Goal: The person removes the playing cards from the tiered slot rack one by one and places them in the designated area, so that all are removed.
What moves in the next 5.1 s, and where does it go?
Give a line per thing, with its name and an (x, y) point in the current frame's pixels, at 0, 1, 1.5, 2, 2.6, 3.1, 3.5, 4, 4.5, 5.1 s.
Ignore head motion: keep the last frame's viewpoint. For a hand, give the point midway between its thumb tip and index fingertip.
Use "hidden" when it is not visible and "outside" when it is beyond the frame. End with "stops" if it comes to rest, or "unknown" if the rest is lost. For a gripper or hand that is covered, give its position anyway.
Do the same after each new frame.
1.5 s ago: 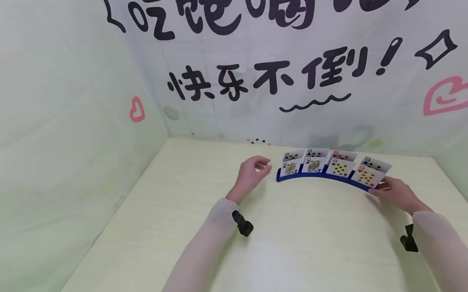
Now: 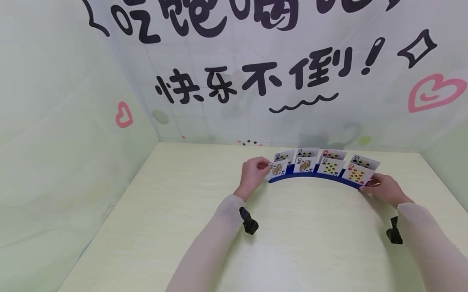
queen of clubs playing card: (277, 170) (247, 168) (214, 166) (193, 167) (182, 169) (177, 178) (178, 183) stops
left hand: (263, 166) (232, 161) (200, 157) (180, 158) (169, 159) (165, 166) (165, 173) (165, 173) (164, 174) (169, 168)

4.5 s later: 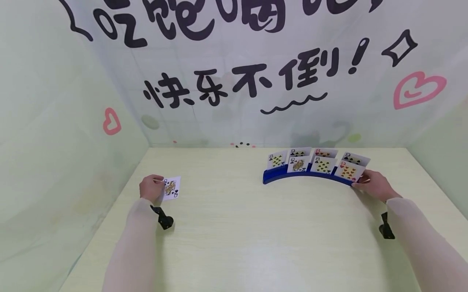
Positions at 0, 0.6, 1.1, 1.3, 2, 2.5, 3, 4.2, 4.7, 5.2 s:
eight of clubs playing card: (277, 160) (277, 160) (277, 160) (277, 160) (277, 160) (277, 160) (275, 161) (251, 163) (223, 163) (203, 169)
left hand: (156, 180) (161, 173) (197, 162) (215, 162) (259, 157) (265, 156) (262, 156) (238, 155) (209, 155) (190, 158)

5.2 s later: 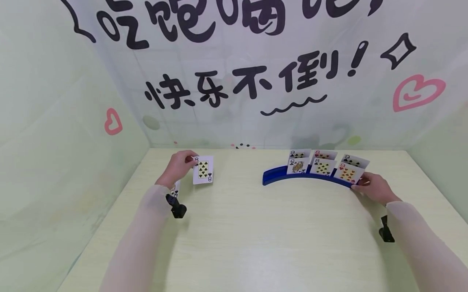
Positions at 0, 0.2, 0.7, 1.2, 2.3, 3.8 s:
eight of clubs playing card: (203, 170) (199, 173) (194, 181) (193, 184) stops
left hand: (191, 159) (187, 162) (182, 170) (181, 173) (182, 177) (188, 170)

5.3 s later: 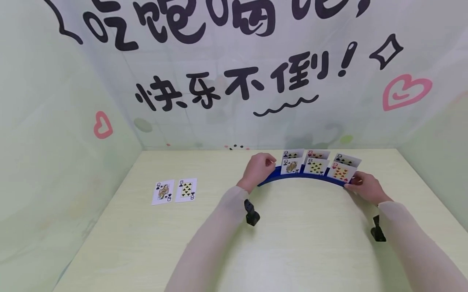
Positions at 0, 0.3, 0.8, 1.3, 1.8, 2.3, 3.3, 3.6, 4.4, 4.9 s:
queen of spades playing card: (291, 166) (291, 166) (292, 166) (292, 167) (290, 167) (280, 167) (230, 171) (222, 179) (208, 187) (208, 189)
left hand: (267, 162) (273, 159) (276, 159) (279, 162) (276, 161) (265, 160) (216, 161) (208, 168) (195, 176) (195, 178)

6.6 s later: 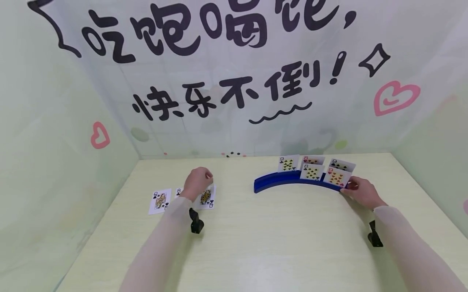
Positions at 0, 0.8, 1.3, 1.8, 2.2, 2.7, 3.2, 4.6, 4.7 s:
nine of clubs playing card: (288, 164) (288, 164) (288, 164) (288, 164) (285, 165) (277, 163) (265, 162) (230, 185) (229, 186)
left hand: (205, 179) (262, 162) (273, 159) (275, 159) (272, 158) (263, 156) (250, 155) (216, 174) (215, 175)

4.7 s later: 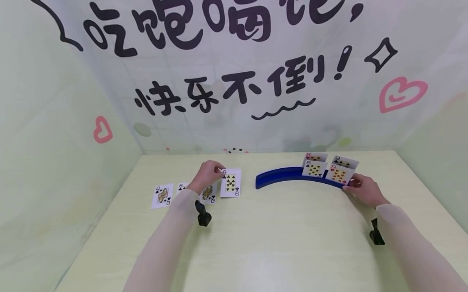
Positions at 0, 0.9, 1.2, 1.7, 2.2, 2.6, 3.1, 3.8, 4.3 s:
left hand: (217, 172) (215, 181) (216, 182) (216, 181) (233, 170) (264, 165) (291, 164) (301, 160) (302, 164)

